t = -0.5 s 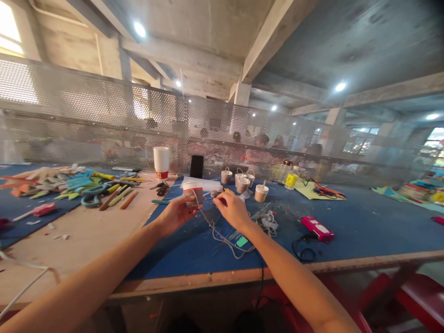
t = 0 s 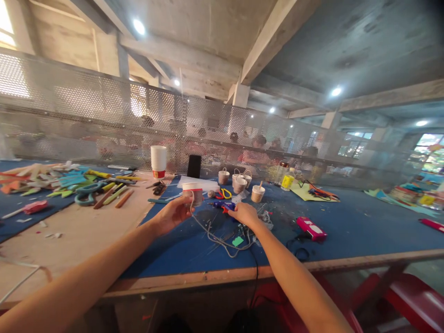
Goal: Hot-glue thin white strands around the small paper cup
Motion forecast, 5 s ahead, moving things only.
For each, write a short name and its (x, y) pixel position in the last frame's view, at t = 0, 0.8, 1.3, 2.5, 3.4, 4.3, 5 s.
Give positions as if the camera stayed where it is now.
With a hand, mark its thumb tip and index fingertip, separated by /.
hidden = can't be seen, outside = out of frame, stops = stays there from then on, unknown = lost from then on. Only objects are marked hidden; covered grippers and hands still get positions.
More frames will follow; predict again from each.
blue hot glue gun: (227, 206) (227, 188) (222, 197) (219, 202) stops
right hand: (229, 212)/(237, 216) (227, 196)/(223, 197) (218, 205)/(218, 210) (215, 210)/(219, 208) stops

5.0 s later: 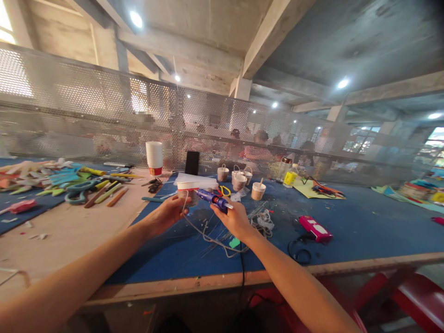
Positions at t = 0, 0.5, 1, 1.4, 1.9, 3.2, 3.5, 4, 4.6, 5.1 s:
thin white string: (205, 236) (205, 235) (205, 231) (205, 233) (204, 232) (214, 228) stops
left hand: (192, 201)/(193, 195) (189, 198)/(191, 195) (188, 197)/(193, 194) (191, 198)/(193, 195) (193, 197)/(193, 193) (194, 197)/(200, 194) stops

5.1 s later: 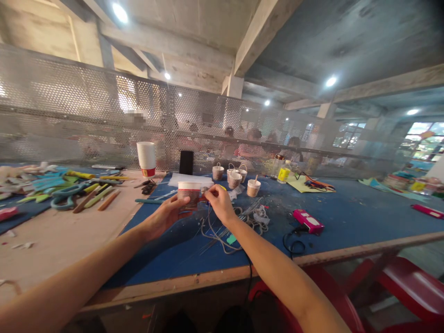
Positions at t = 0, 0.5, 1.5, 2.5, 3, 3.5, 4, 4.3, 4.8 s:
small red and white paper cup wrapped in string: (189, 194) (189, 195) (191, 197) (190, 197) (190, 196) (187, 195) (183, 194) (180, 192) (182, 190)
blue hot glue gun: hidden hidden hidden hidden hidden hidden (229, 210) (229, 210) (221, 205)
thin white string: (211, 226) (210, 225) (211, 227) (210, 227) (211, 228) (210, 228) (205, 230) stops
left hand: (190, 198)/(198, 194) (190, 199)/(198, 194) (192, 202)/(200, 195) (196, 202)/(199, 198) (196, 203)/(201, 198) (192, 199)/(195, 196) (188, 199)/(192, 196) (185, 197)/(187, 194) (185, 198)/(184, 196)
right hand: (206, 192)/(208, 196) (206, 193)/(208, 196) (205, 194)/(208, 197) (202, 194)/(204, 199) (204, 195)/(204, 199) (199, 195)/(202, 199) (191, 206)/(192, 205) (190, 207)/(193, 212) (222, 206)/(231, 209)

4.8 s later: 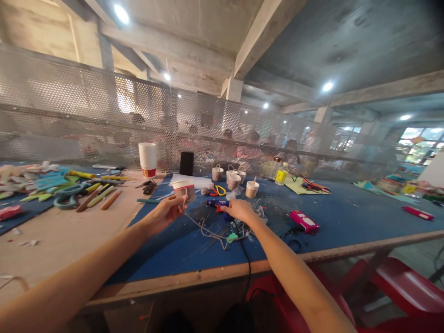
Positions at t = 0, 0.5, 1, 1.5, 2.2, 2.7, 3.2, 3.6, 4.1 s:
blue hot glue gun: (221, 205) (221, 190) (220, 182) (215, 190) (217, 192) (213, 196) stops
right hand: (222, 207)/(231, 210) (224, 196)/(229, 203) (221, 190)/(222, 193) (211, 199)/(210, 200) (212, 199)/(210, 201) (207, 204)/(209, 201) stops

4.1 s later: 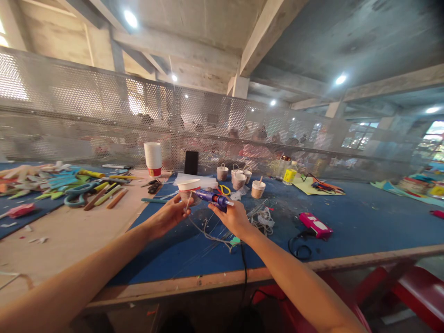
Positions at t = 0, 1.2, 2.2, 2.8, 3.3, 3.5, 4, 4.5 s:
blue hot glue gun: (215, 199) (216, 197) (218, 197) (226, 187) (225, 199) (224, 202) hidden hidden
thin white string: (205, 232) (206, 232) (205, 232) (205, 232) (205, 231) (204, 230) (206, 228) (212, 223)
right hand: (209, 206)/(214, 201) (213, 204)/(216, 201) (214, 203)/(218, 199) (225, 191)/(225, 195) (223, 203)/(231, 209) (225, 204)/(233, 209) (193, 200)/(197, 204) (203, 191)/(203, 196)

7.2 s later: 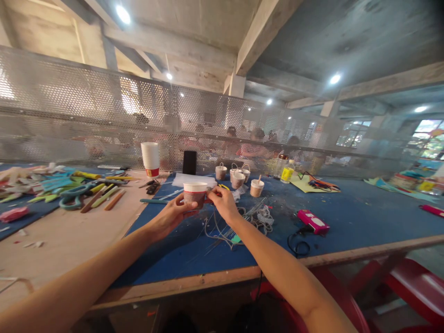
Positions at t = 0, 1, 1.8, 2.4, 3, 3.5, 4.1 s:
small red and white paper cup wrapped in string: (195, 195) (193, 194) (192, 195) (192, 195) (190, 194) (185, 189) (188, 191)
blue hot glue gun: hidden hidden hidden hidden (232, 212) (232, 212) (228, 198)
thin white string: (216, 224) (217, 223) (215, 226) (216, 226) (207, 232) (207, 222) (207, 226)
left hand: (198, 204)/(202, 193) (194, 198)/(199, 192) (199, 204)/(202, 196) (198, 203)/(201, 196) (191, 199)/(198, 196) (188, 196)/(189, 192) (190, 199)/(191, 195)
right hand: (209, 192)/(211, 200) (208, 190)/(206, 196) (203, 194)/(202, 201) (202, 194)/(202, 201) (192, 210)/(192, 209) (221, 193)/(222, 196) (230, 201)/(236, 206)

